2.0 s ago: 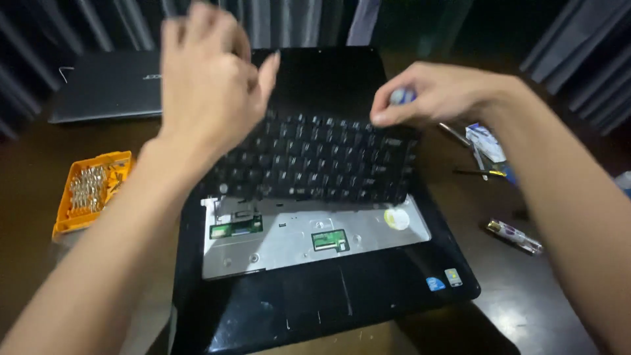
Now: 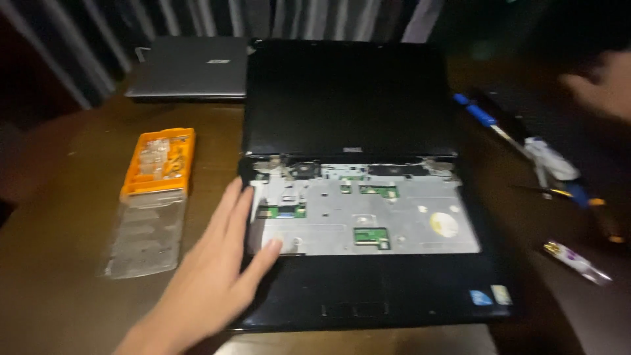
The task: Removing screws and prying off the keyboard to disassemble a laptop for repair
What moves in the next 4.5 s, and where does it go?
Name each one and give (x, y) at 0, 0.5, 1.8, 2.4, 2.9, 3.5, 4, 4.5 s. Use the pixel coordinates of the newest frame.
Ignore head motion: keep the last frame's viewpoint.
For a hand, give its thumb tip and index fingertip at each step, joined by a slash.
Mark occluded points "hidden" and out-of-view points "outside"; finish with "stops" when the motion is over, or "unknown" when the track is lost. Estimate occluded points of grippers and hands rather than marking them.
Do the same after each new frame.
blue and grey screwdriver: hidden (514, 204) (477, 216) (477, 119) (484, 169) (480, 155) (441, 166) (441, 168)
left hand: (278, 243)/(249, 186) (294, 209)/(255, 158) (187, 160)/(235, 166) (221, 97)/(232, 111) (235, 114)/(239, 128) (232, 122)/(232, 127) (243, 126)/(236, 130) (244, 129)/(238, 127)
right hand: (555, 73)/(583, 80) (513, 216)/(493, 178) (442, 205)/(487, 229) (464, 127)/(469, 107) (454, 169)/(476, 182) (484, 126)/(467, 105) (446, 156)/(467, 123) (446, 156)/(472, 127)

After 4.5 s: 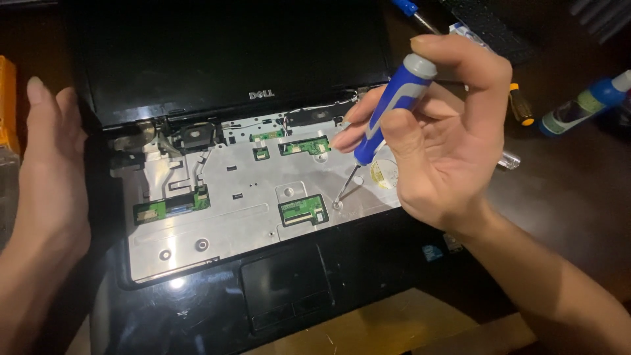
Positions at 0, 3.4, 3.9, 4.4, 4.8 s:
blue and grey screwdriver: (381, 126) hidden hidden hidden (428, 235)

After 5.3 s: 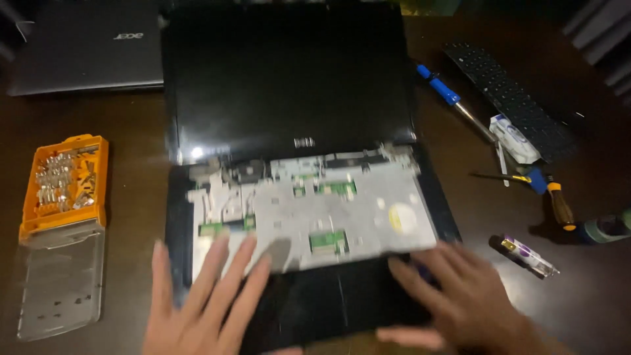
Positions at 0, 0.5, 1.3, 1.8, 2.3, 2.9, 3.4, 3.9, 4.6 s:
blue and grey screwdriver: (429, 271) (435, 213) (429, 212) (425, 211) (426, 212) (370, 202) (382, 206) (391, 198) (403, 190)
left hand: outside/(273, 255) (210, 211)/(199, 171) (229, 230)/(193, 181) (231, 231)/(193, 181) (232, 233)/(197, 185) (228, 232)/(192, 186) (229, 232)/(193, 187) (230, 234)/(198, 187) (233, 233)/(200, 189)
right hand: (374, 337)/(392, 265) (440, 222)/(439, 188) (448, 212)/(472, 186) (454, 210)/(479, 181) (450, 208)/(480, 183) (338, 142)/(404, 193) (387, 171)/(400, 187) (362, 213)/(390, 195) (365, 192)/(397, 181)

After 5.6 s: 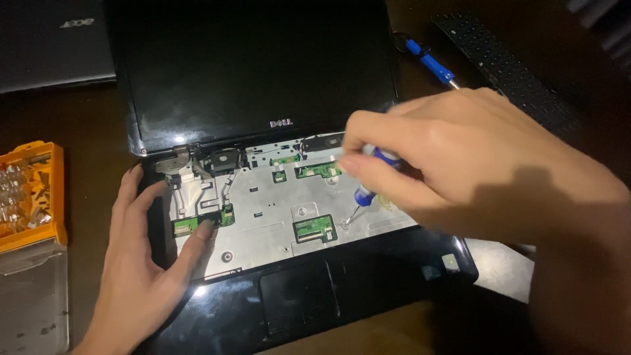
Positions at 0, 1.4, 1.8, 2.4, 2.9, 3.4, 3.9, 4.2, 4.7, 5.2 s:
right hand: (355, 159)/(371, 182) (372, 178)/(364, 165) (375, 173)/(358, 152) (350, 161)/(372, 167) (359, 161)/(371, 163) (368, 166)/(359, 145) (362, 157)/(365, 141) (355, 145)/(360, 164) (377, 161)/(366, 150) (375, 180)/(363, 155)

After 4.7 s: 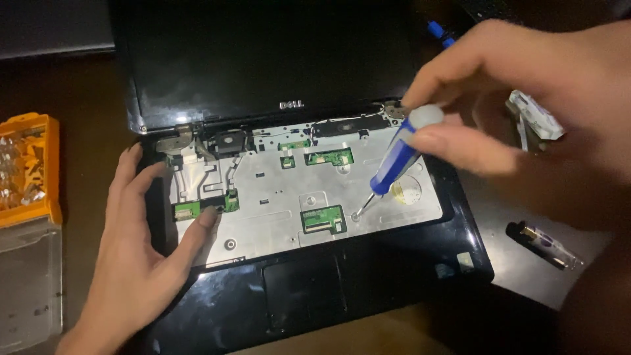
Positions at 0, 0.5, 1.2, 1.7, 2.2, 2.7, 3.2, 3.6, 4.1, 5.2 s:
blue and grey screwdriver: (393, 163) (388, 170) (393, 169) (400, 176) (399, 177) (398, 182) (399, 169) (414, 167) (409, 174) (397, 172)
left hand: (207, 220)/(165, 166) (207, 219)/(169, 167) (209, 221)/(175, 168) (209, 220)/(178, 170) (209, 222)/(177, 168) (210, 221)/(170, 165) stops
right hand: (401, 148)/(388, 135) (401, 168)/(386, 141) (401, 136)/(371, 124) (392, 165)/(367, 143) (379, 166)/(380, 140) (377, 183)/(388, 158) (383, 150)/(406, 159) (410, 152)/(432, 153) (405, 164)/(423, 159) (372, 178)/(396, 170)

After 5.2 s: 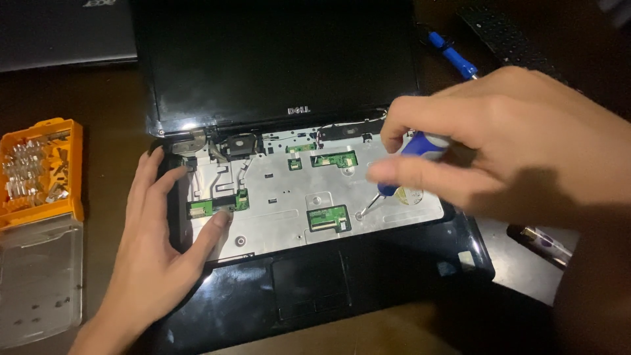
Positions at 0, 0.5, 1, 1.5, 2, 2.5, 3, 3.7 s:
right hand: (377, 178)/(399, 171) (386, 153)/(409, 157) (388, 167)/(387, 141) (393, 185)/(373, 151) (374, 164)/(393, 157) (402, 165)/(387, 139) (395, 156)/(394, 117) (395, 159)/(391, 139)

